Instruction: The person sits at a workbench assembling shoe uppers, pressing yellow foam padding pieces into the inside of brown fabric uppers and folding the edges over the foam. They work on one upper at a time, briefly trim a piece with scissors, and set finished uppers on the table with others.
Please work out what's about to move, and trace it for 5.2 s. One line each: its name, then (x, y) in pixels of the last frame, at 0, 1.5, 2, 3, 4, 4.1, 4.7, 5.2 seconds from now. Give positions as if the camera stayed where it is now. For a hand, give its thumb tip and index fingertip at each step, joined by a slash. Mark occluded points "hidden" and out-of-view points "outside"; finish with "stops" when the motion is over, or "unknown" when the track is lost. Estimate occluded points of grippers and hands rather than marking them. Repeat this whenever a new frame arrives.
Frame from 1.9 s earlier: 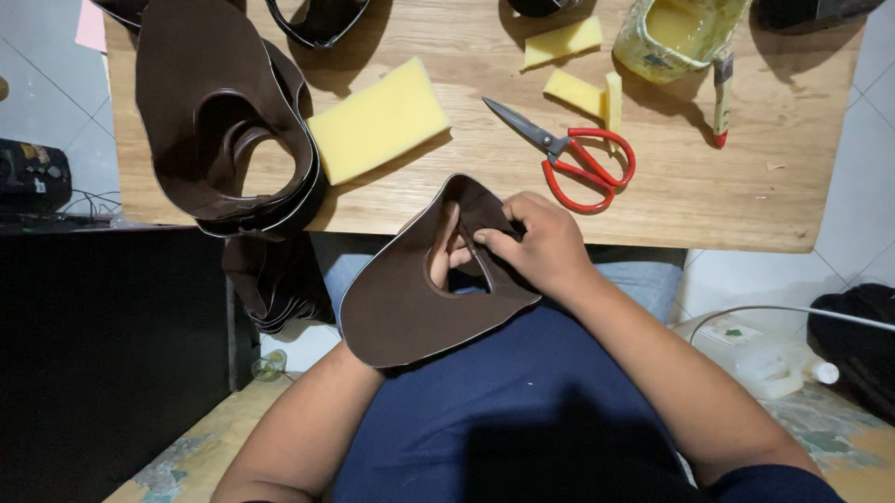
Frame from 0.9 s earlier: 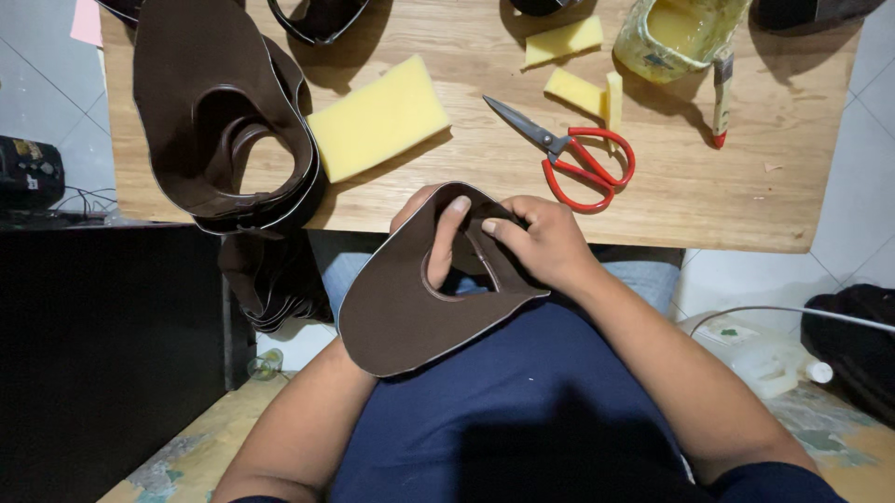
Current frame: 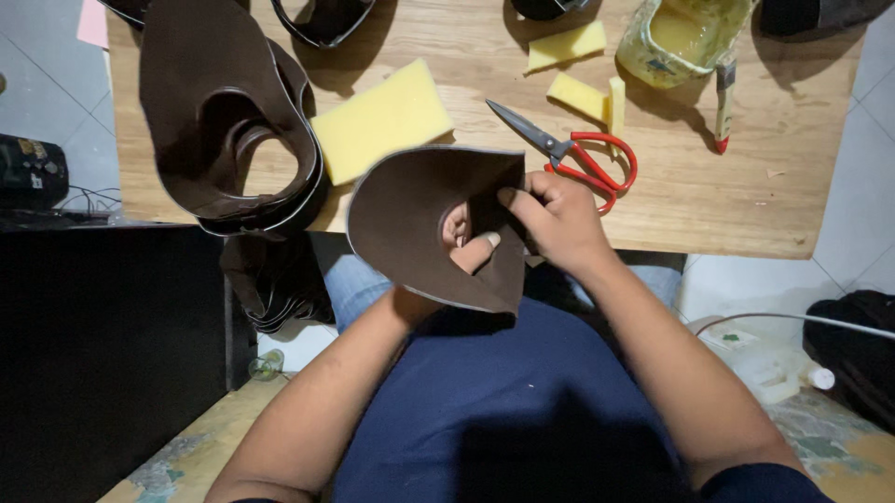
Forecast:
brown shoe upper: (441, 228) (471, 300) (546, 106) (473, 104) (424, 164) (421, 172) (421, 189) (422, 198)
left hand: (502, 243)/(512, 223) (467, 210)/(462, 193) (494, 204)/(486, 182) (441, 187)/(434, 164) (500, 189)/(485, 184) (513, 172)/(488, 168) (501, 171)/(497, 184) (495, 172)/(486, 183)
right hand: (503, 202)/(506, 207) (493, 223)/(495, 208) (493, 188)/(488, 188) (497, 185)/(499, 184) (520, 186)/(528, 169) (519, 189)/(524, 176) (515, 181)/(521, 177) (516, 168)/(516, 151)

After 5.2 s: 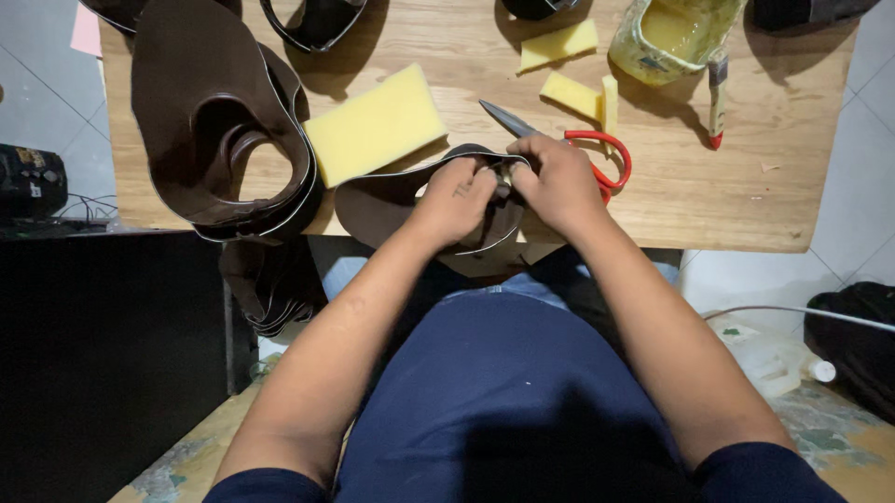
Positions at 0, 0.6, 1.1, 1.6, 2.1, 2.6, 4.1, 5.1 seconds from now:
left hand: (492, 172)/(483, 184) (489, 176)/(472, 177) (489, 154)/(482, 153) (482, 155)/(475, 155) (488, 154)/(475, 155) (492, 156)/(477, 160) (495, 182)/(481, 180) (496, 184)/(478, 190)
right hand: (512, 167)/(512, 151) (510, 170)/(520, 153) (509, 179)/(503, 170) (512, 175)/(497, 162) (508, 183)/(512, 172) (506, 186)/(516, 175) (508, 178)/(528, 160) (499, 185)/(504, 166)

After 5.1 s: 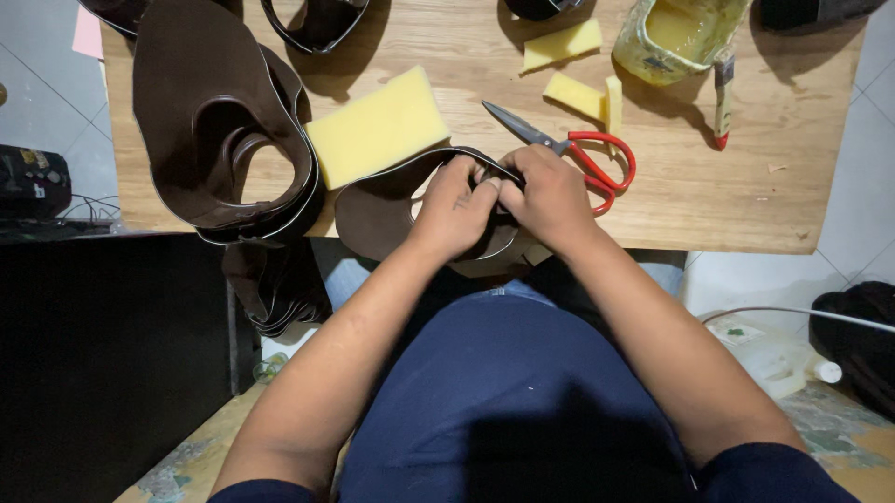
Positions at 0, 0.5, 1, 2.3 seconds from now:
brown shoe upper: (417, 205) (427, 184) (405, 242) (446, 283)
left hand: (498, 183)/(480, 190) (470, 231)/(487, 206) (478, 200)/(502, 190) (452, 196)/(467, 188)
right hand: (501, 185)/(506, 166) (529, 169)/(523, 160) (498, 207)/(496, 203) (483, 220)/(504, 207)

